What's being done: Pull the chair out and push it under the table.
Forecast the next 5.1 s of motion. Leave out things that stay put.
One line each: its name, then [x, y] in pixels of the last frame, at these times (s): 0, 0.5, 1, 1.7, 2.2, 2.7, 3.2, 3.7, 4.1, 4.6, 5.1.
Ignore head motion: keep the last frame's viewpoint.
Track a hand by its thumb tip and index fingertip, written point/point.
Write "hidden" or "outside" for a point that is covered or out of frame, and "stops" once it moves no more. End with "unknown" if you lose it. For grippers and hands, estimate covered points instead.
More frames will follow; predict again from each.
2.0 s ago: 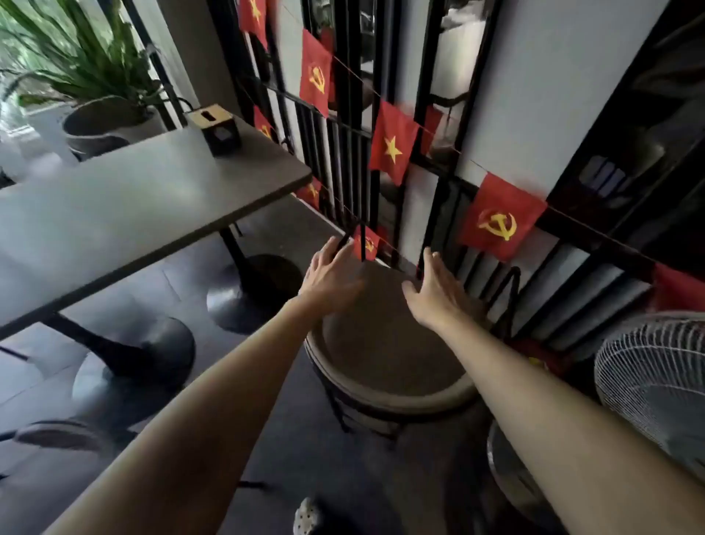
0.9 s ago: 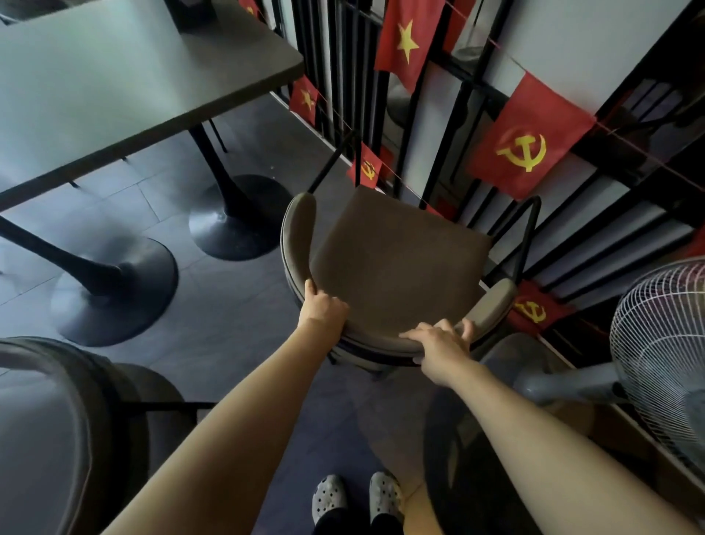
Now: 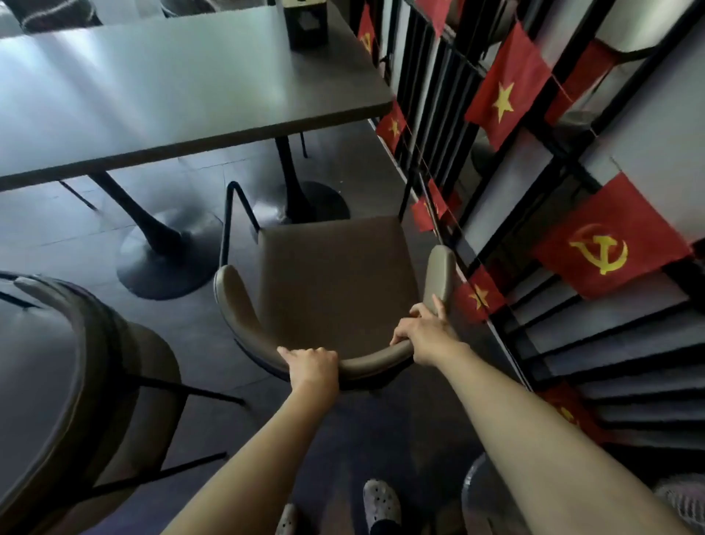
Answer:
beige padded armchair: [336, 296] [327, 289] [331, 290] [335, 279] [353, 275] stops
beige padded armchair: [66, 397] [66, 397] [66, 397] [66, 397] [66, 397] [14, 424] [13, 420] outside outside outside outside
left hand: [318, 372]/[322, 361] [281, 356]/[290, 336] [281, 356]/[291, 338] [269, 352]/[269, 322] [8, 497]/outside outside outside outside outside outside outside
right hand: [419, 343]/[387, 344] [416, 310]/[388, 308] [419, 314]/[395, 306] [387, 316]/[364, 298] [104, 422]/[88, 379] [62, 418]/[38, 403] [79, 388]/[87, 380] [32, 469]/[53, 453] outside outside outside

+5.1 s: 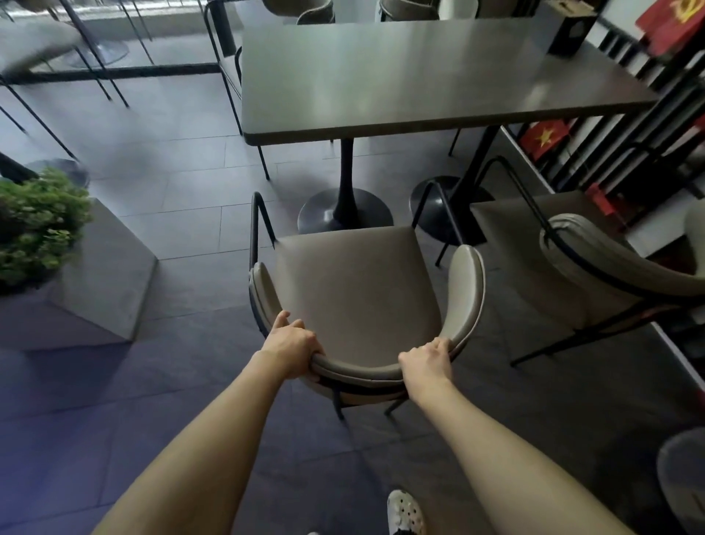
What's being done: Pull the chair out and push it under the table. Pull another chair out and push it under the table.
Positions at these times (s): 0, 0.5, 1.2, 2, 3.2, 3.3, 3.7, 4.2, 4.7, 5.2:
beige padded armchair: [359, 303] [356, 303] [371, 292] stops
left hand: [322, 374]/[324, 358] [320, 361]/[329, 325] [121, 76]/[131, 76] outside outside outside outside outside outside outside
right hand: [420, 361]/[410, 357] [405, 376]/[399, 349] [222, 79]/[233, 83] outside outside outside outside outside outside outside

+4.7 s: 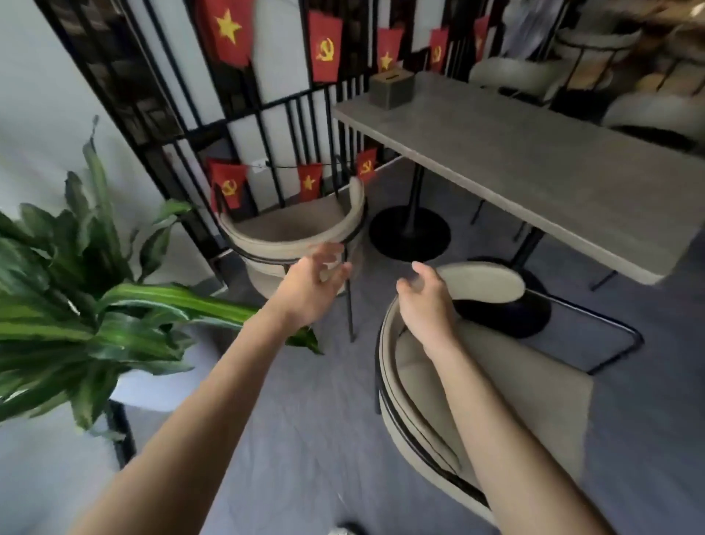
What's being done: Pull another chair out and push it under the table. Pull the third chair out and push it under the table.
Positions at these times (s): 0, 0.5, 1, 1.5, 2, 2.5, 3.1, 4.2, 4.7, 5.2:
beige padded armchair: [490, 392] [490, 392] [476, 396] [477, 391] [451, 355] [439, 350] [440, 356] [447, 352] stops
left hand: [349, 261]/[342, 248] [430, 296]/[435, 285] [378, 319]/[400, 327] [380, 335]/[404, 323] [368, 362]/[370, 341] [386, 390]/[384, 370] [367, 375]/[365, 353] [339, 259]/[346, 249] [294, 253]/[294, 244] [292, 251]/[285, 251]
right hand: [403, 277]/[412, 259] [408, 322]/[440, 331] [380, 352]/[397, 351] [378, 355]/[391, 352] [380, 385]/[393, 369] [437, 422]/[436, 397] [451, 436]/[442, 411] [375, 287]/[388, 260] [329, 235]/[322, 216] [335, 235]/[337, 235]

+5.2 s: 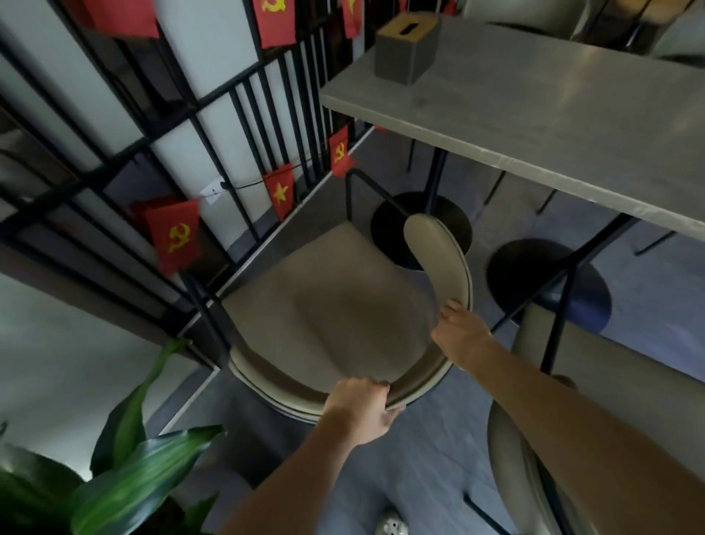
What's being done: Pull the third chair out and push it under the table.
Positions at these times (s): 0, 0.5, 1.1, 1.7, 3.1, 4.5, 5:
beige padded armchair: [606, 425] [606, 425] [606, 425] [606, 425] [606, 425] [606, 425] [609, 459]
beige padded armchair: [336, 320] [321, 304] [308, 291] [283, 288] [346, 289] [352, 292] [352, 292]
left hand: [400, 403]/[377, 394] [273, 388]/[280, 370] [202, 324]/[225, 314] [216, 274]/[236, 259] [252, 265]/[240, 225] [568, 413]/[525, 355] [601, 504]/[582, 418]
right hand: [450, 340]/[441, 331] [362, 368]/[363, 363] [262, 367]/[276, 351] [306, 319]/[339, 299] [400, 337]/[464, 311] [697, 473]/outside outside

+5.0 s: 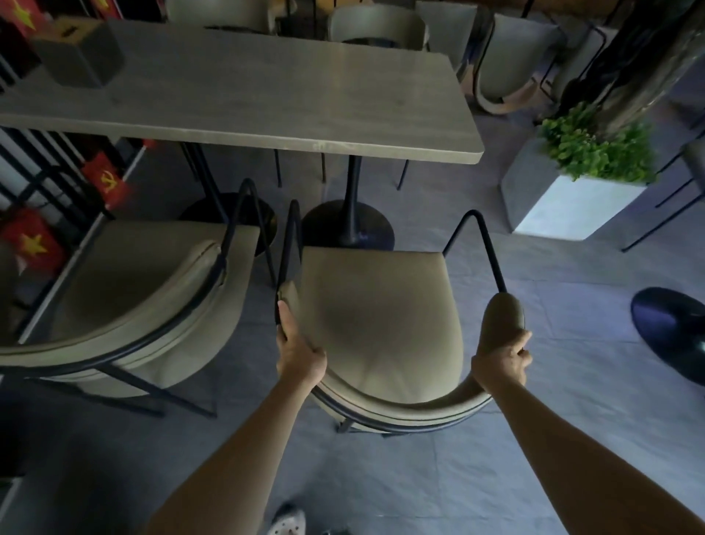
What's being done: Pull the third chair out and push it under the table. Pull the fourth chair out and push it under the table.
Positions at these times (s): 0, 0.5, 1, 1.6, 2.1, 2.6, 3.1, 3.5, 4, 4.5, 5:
beige padded armchair: [386, 331] [380, 329] [355, 310] [351, 305] [347, 306] [367, 207] stops
left hand: [315, 351]/[277, 298] [296, 342]/[264, 288] [273, 316]/[239, 264] [266, 318]/[229, 264] [268, 319]/[236, 264] [301, 281]/[265, 232] [502, 111]/[476, 88] [517, 46]/[495, 41] outside outside outside
right hand: [479, 363]/[529, 333] [472, 353]/[517, 323] [439, 333]/[482, 299] [432, 329]/[475, 293] [432, 332]/[475, 296] [427, 287]/[456, 248] [537, 128]/[536, 116] [548, 49]/[539, 45] outside outside outside

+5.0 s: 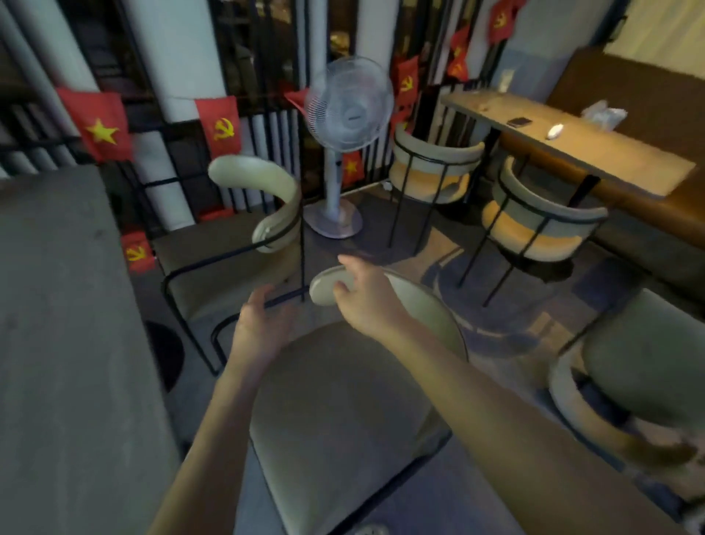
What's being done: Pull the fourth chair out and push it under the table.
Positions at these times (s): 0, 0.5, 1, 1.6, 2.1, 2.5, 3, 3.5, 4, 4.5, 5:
beige padded armchair: [226, 248] [226, 248] [226, 248] [226, 248] [226, 248] [226, 248] [226, 248] [226, 248] [226, 248] [226, 248] [241, 245]
beige padded armchair: [347, 403] [347, 403] [347, 403] [344, 396] [345, 395] [325, 381] [313, 369] [311, 366] [317, 372] stops
left hand: [291, 303]/[276, 286] [306, 267]/[278, 263] [400, 302]/[374, 308] [450, 355]/[442, 384] [445, 357]/[433, 384] [417, 344]/[404, 368] [396, 340]/[377, 359] [391, 343]/[374, 357] [358, 279]/[343, 293] [302, 206]/[284, 218] [291, 178]/[278, 195]
right hand: [336, 278]/[339, 252] [325, 241]/[307, 229] [374, 271]/[347, 268] [396, 285]/[368, 278] [387, 284]/[352, 261] [361, 277]/[328, 255] [344, 273]/[309, 249] [337, 273]/[304, 251] [320, 240]/[296, 233] [280, 183]/[262, 179] [271, 158]/[254, 143]

